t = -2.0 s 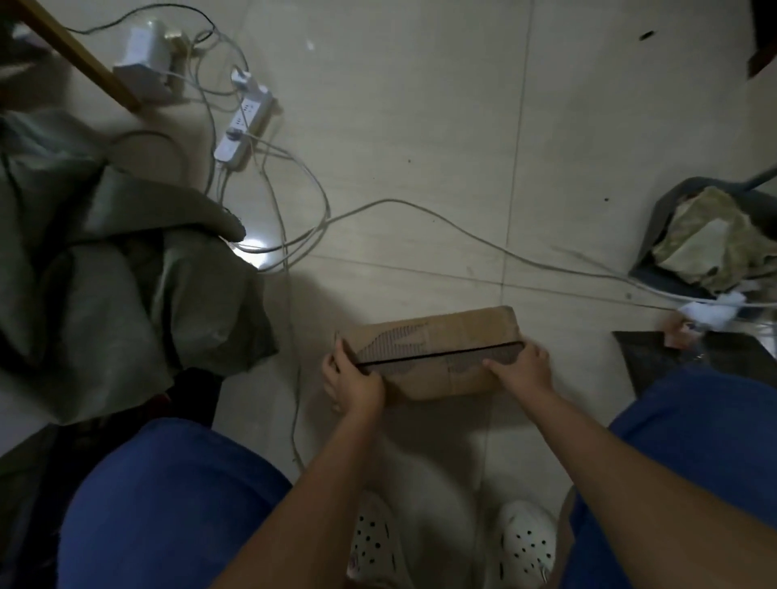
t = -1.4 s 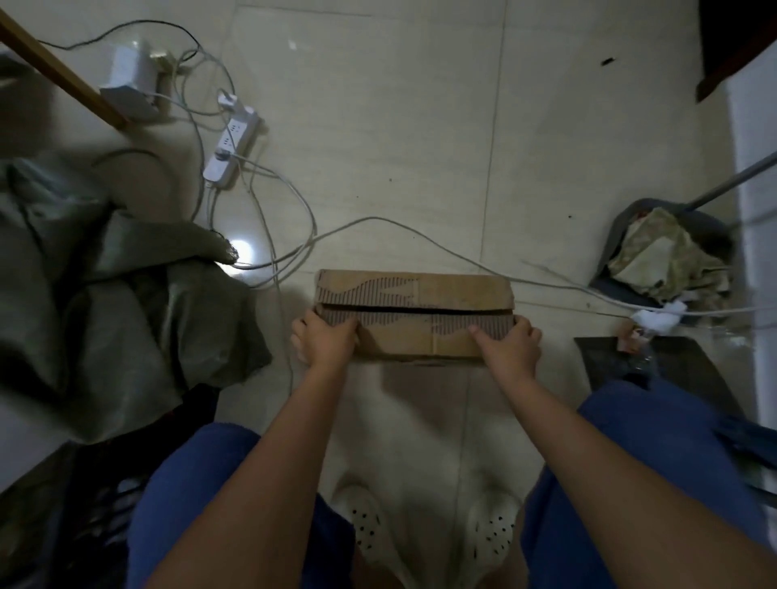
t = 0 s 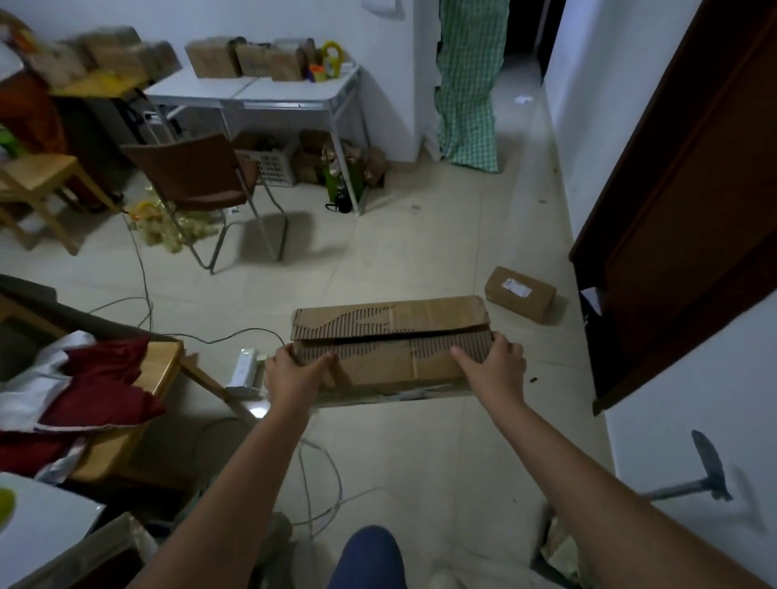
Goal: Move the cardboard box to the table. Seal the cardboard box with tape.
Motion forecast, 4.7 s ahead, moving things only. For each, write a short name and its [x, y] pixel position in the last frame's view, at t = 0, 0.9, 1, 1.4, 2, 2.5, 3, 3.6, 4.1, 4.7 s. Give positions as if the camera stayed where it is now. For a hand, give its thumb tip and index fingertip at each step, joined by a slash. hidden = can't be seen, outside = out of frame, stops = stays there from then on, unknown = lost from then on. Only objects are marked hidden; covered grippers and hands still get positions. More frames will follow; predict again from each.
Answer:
long cardboard box with torn surface: [392, 349] [317, 173] [314, 164] [310, 123] [285, 89] [267, 77] [267, 67] [259, 62] stops
left hand: [331, 352]/[303, 348] [275, 174]/[263, 178] [273, 166]/[263, 170] [276, 125]/[265, 130] [256, 91]/[244, 97] [242, 79]/[230, 86] [243, 69]/[233, 73] [238, 61]/[231, 64] [242, 65]/[237, 57] [256, 58]/[262, 62]
right hand: [452, 346]/[494, 336] [355, 163]/[385, 163] [349, 154]/[378, 154] [340, 114]/[363, 115] [309, 79]/[328, 79] [288, 67]/[303, 68] [287, 57]/[298, 60] [275, 59]/[285, 63] [280, 67]/[288, 74] [302, 64]/[308, 65]

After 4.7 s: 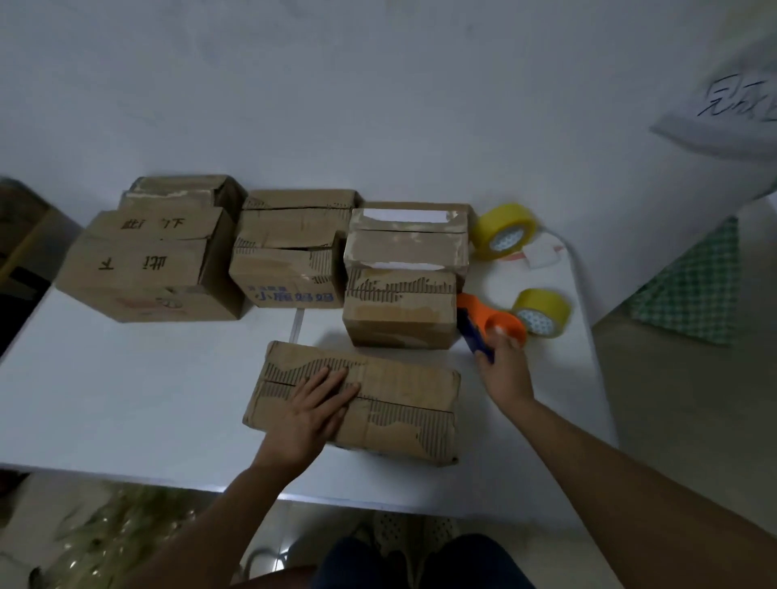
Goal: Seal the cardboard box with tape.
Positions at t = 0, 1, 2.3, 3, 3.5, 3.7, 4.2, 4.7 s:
orange and blue tape dispenser: [489, 327] [474, 329] [369, 378] [381, 390] [364, 387] [371, 388] stops
left hand: [344, 408]/[353, 382] [346, 405]/[354, 385] [305, 352]/[320, 360] [238, 363]/[250, 364] [222, 360]/[234, 360] [232, 361]/[242, 365] [247, 366]/[256, 366] [259, 375]/[275, 381]
right hand: [480, 353]/[488, 340] [493, 322]/[489, 343] [360, 370]/[379, 376] [365, 377]/[391, 383] [343, 376]/[374, 381] stops

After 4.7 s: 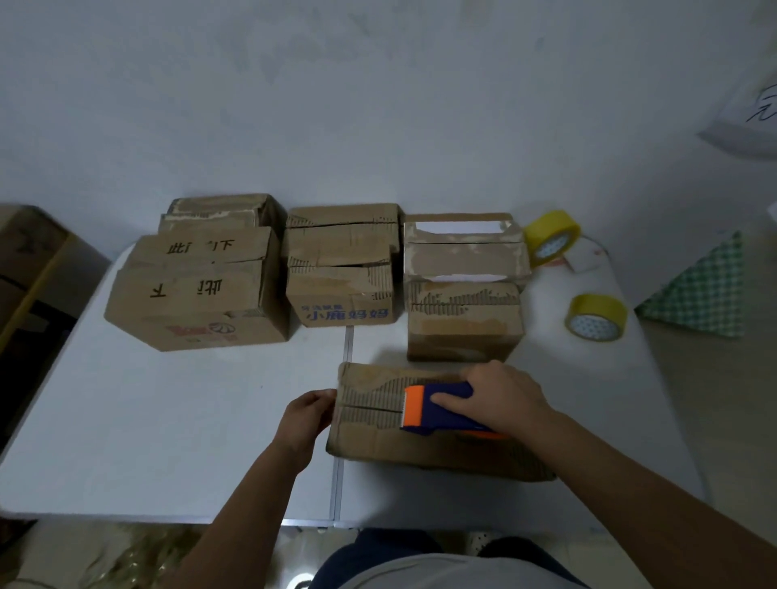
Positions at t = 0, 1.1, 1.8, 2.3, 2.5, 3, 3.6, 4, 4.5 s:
long cardboard box with torn surface: [437, 427] [443, 430] [393, 422] [381, 411] [390, 409] [382, 407] [386, 405] [359, 398] [343, 390]
orange and blue tape dispenser: [452, 410] [452, 413] [399, 400] [439, 407] [463, 410] [456, 410] [514, 425] [479, 420] [498, 435]
left hand: [332, 398]/[347, 403] [350, 411]/[360, 414] [346, 441]/[353, 357] [333, 433]/[345, 353] [334, 436]/[346, 353] [385, 384]/[371, 344] [383, 383]/[371, 342] [400, 398]/[393, 357] [384, 399]/[375, 353]
right hand: [431, 395]/[463, 392] [431, 395]/[463, 392] [382, 384]/[418, 383] [414, 391]/[458, 396] [440, 394]/[483, 400] [432, 394]/[473, 396] [495, 410]/[534, 420] [464, 405]/[499, 414] [486, 417]/[517, 433]

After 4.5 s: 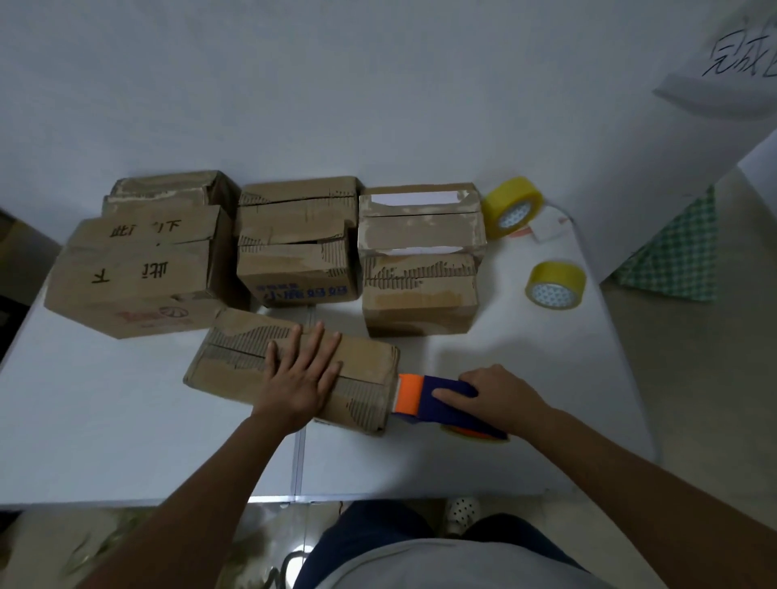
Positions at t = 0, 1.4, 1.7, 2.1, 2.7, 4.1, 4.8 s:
long cardboard box with torn surface: [293, 369] [293, 366] [294, 364] [304, 357] [287, 392] [310, 385] [306, 388]
orange and blue tape dispenser: [447, 406] [443, 411] [450, 416] [458, 413] [366, 416] [387, 450] [391, 460]
left hand: [335, 376]/[327, 331] [396, 390]/[380, 344] [396, 394]/[381, 345] [378, 440]/[393, 381] [352, 481]/[366, 462] [300, 476]/[289, 412] [319, 429]/[332, 439]
right hand: [434, 388]/[467, 403] [425, 392]/[441, 396] [430, 385]/[454, 396] [460, 396]/[474, 388] [368, 414]/[369, 378] [386, 437]/[383, 416] [384, 435]/[386, 421]

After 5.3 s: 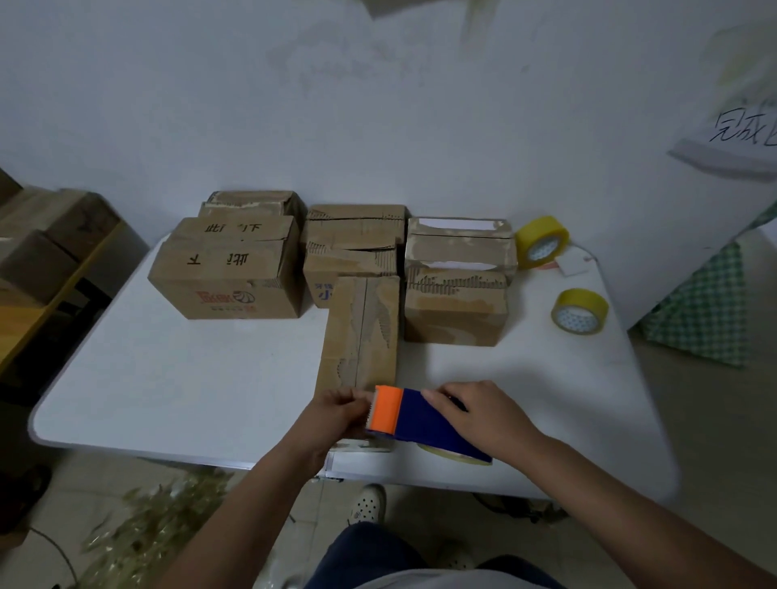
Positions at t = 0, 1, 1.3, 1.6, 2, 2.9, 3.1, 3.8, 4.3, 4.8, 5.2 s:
long cardboard box with torn surface: [358, 352] [358, 352] [358, 352] [357, 360] [348, 362] [353, 360] [353, 360] [356, 360] [344, 361] [337, 364] [333, 365]
orange and blue tape dispenser: [427, 423] [455, 433] [454, 432] [452, 431] [425, 443] [430, 448] [432, 447] [450, 454] [468, 444] [456, 435] [489, 402]
left hand: [371, 396]/[382, 405] [287, 425]/[287, 429] [300, 425]/[289, 429] [316, 422]/[291, 426] [298, 421]/[272, 421] [274, 419]/[285, 427] [266, 405]/[253, 383] [360, 417]/[369, 382] [364, 415]/[364, 378] [391, 424]/[394, 413] [393, 423]/[395, 412]
right hand: [428, 390]/[429, 403] [440, 414]/[452, 414] [442, 416]/[451, 411] [438, 413]/[453, 411] [411, 424]/[430, 424] [416, 429]/[432, 424] [419, 428]/[434, 425] [444, 436]/[449, 430] [454, 425]/[470, 419] [448, 422]/[465, 410] [489, 389]/[496, 380]

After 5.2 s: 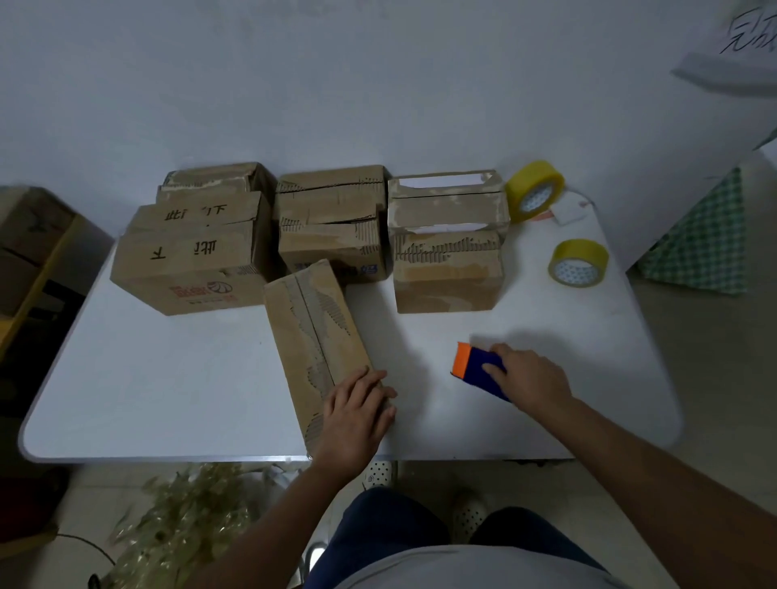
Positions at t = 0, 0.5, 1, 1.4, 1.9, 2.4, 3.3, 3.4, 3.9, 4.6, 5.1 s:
orange and blue tape dispenser: [489, 370] [468, 358] stops
left hand: [391, 406]/[393, 393] [392, 405]/[389, 383] [370, 418]/[365, 385] [379, 431]/[371, 391] [394, 426]/[372, 393] [387, 435]/[371, 386] [379, 429]/[368, 389] [378, 427]/[366, 388] [384, 425]/[372, 386] [287, 465]/[311, 465] [297, 461]/[301, 464]
right hand: [489, 359]/[496, 347] [407, 399]/[402, 412] [420, 402]/[418, 413] [420, 400]/[416, 408] [423, 394]/[417, 403] [409, 389]/[408, 399] [394, 429]/[377, 392] [384, 429]/[373, 386] [387, 423]/[385, 394] [326, 459]/[301, 407] [326, 458]/[310, 406]

